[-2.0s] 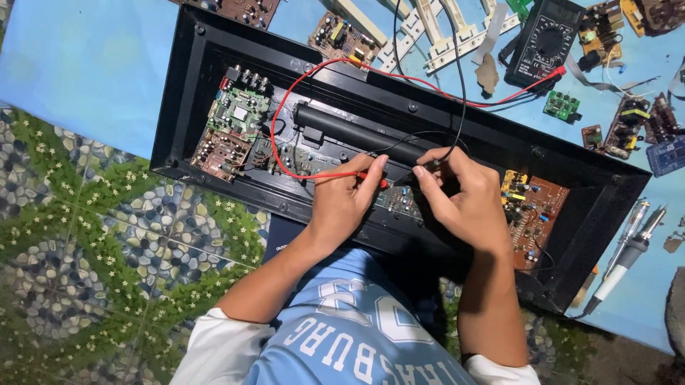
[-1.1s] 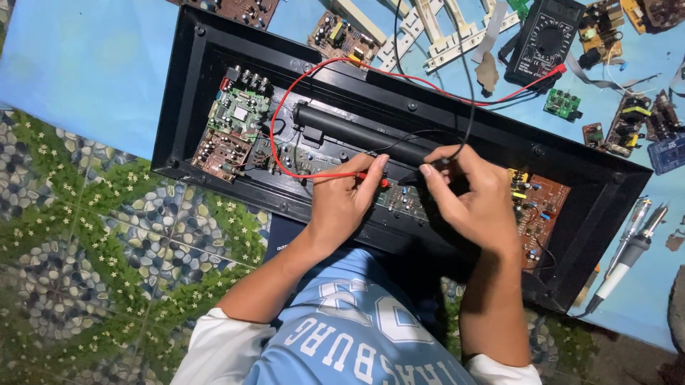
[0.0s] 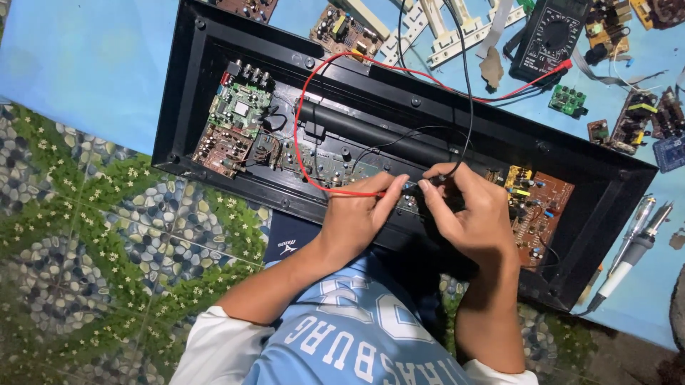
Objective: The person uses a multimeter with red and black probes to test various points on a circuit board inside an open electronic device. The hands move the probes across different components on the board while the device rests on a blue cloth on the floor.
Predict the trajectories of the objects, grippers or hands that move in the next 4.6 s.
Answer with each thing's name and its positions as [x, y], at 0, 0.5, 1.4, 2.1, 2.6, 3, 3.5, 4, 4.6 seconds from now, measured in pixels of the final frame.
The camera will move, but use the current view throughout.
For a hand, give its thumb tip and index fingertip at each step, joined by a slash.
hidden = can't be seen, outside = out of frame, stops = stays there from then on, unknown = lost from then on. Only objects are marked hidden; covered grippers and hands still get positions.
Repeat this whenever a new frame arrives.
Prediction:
red multimeter probe: [390, 194] [392, 195] [393, 209] [394, 212] [386, 199] [389, 198] [388, 198] [388, 199] [384, 195]
left hand: [405, 181]/[396, 198] [407, 182]/[395, 201] [410, 197]/[400, 202] [412, 198]/[400, 205] [402, 189]/[395, 200] [403, 187]/[395, 201] stops
right hand: [427, 186]/[426, 177] [419, 185]/[420, 178] [417, 186]/[417, 178] [417, 186]/[416, 177] [429, 187]/[428, 179] [435, 182]/[437, 174] [437, 188]/[438, 181] [434, 189]/[434, 181] [446, 187]/[446, 181]

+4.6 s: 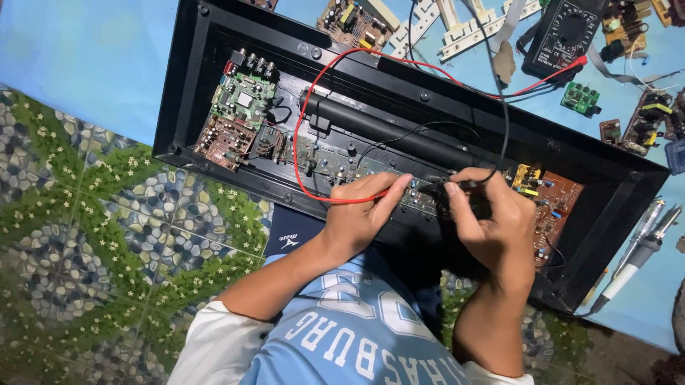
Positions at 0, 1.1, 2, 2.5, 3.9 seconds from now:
red multimeter probe: [391, 191] [403, 190] [405, 201] stops
left hand: [407, 179]/[402, 189] [421, 179]/[411, 192] [422, 187]/[415, 196] [423, 187]/[415, 198] [424, 190]/[414, 204]

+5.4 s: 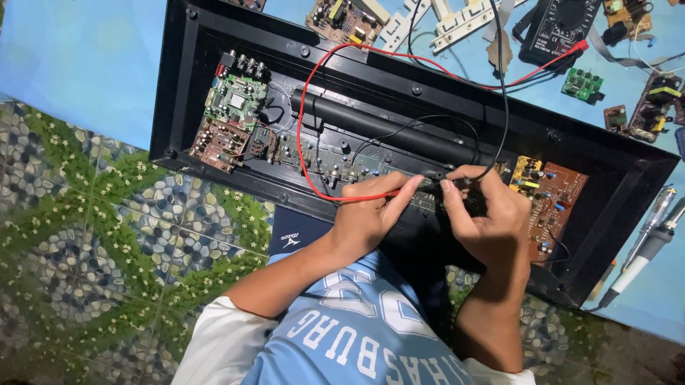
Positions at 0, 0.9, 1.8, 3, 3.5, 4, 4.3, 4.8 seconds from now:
red multimeter probe: [400, 192] [400, 192] [403, 175] [407, 178] [405, 181] [406, 181] [405, 181] [406, 187]
black multimeter probe: [448, 185] [449, 184] [469, 183] [467, 183] [459, 190] [454, 189] [455, 189] [462, 196]
left hand: [417, 179]/[409, 194] [417, 180]/[408, 196] [424, 161]/[419, 177] [428, 166]/[421, 180] [424, 171]/[417, 184] stops
right hand: [449, 181]/[451, 175] [450, 180]/[451, 175] [471, 175]/[473, 173] [468, 176]/[471, 175] [463, 185]/[465, 182] [456, 182]/[458, 182] [454, 183]/[457, 183] [463, 190]/[466, 188]

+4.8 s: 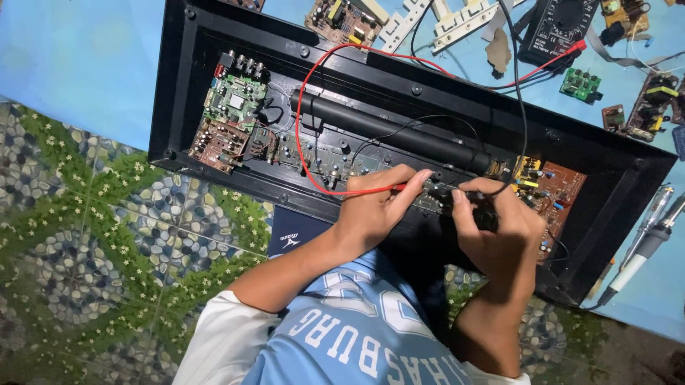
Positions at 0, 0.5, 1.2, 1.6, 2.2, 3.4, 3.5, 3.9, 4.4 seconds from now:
left hand: [424, 176]/[417, 189] [426, 184]/[419, 196] [425, 182]/[419, 195] [415, 187]/[408, 201] [417, 191]/[411, 204] [420, 183]/[415, 196] [423, 185]/[418, 197] stops
right hand: [461, 190]/[464, 188] [459, 195]/[462, 193] [456, 192]/[459, 191] [456, 200]/[457, 197] [450, 199]/[452, 196] [467, 199]/[471, 196] [465, 199]/[469, 198] stops

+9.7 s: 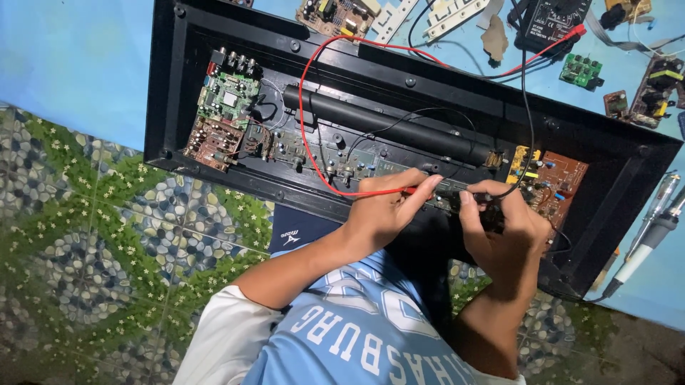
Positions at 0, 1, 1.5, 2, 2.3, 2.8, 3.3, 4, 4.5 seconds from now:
red multimeter probe: [415, 190] [418, 189] [417, 191] [414, 192] [415, 201] [407, 207] stops
black multimeter probe: [468, 197] [473, 199] [480, 201] [475, 207] [473, 214] [463, 218] stops
left hand: [435, 180]/[429, 193] [439, 177]/[431, 189] [436, 182]/[429, 195] [434, 181]/[429, 193] [434, 191]/[427, 202] [424, 199]/[418, 210] stops
right hand: [472, 192]/[474, 191] [472, 194]/[476, 190] [484, 194]/[487, 193] [481, 202]/[478, 201] [476, 211]/[478, 209] [471, 216]/[467, 211] [463, 218]/[461, 212] stops

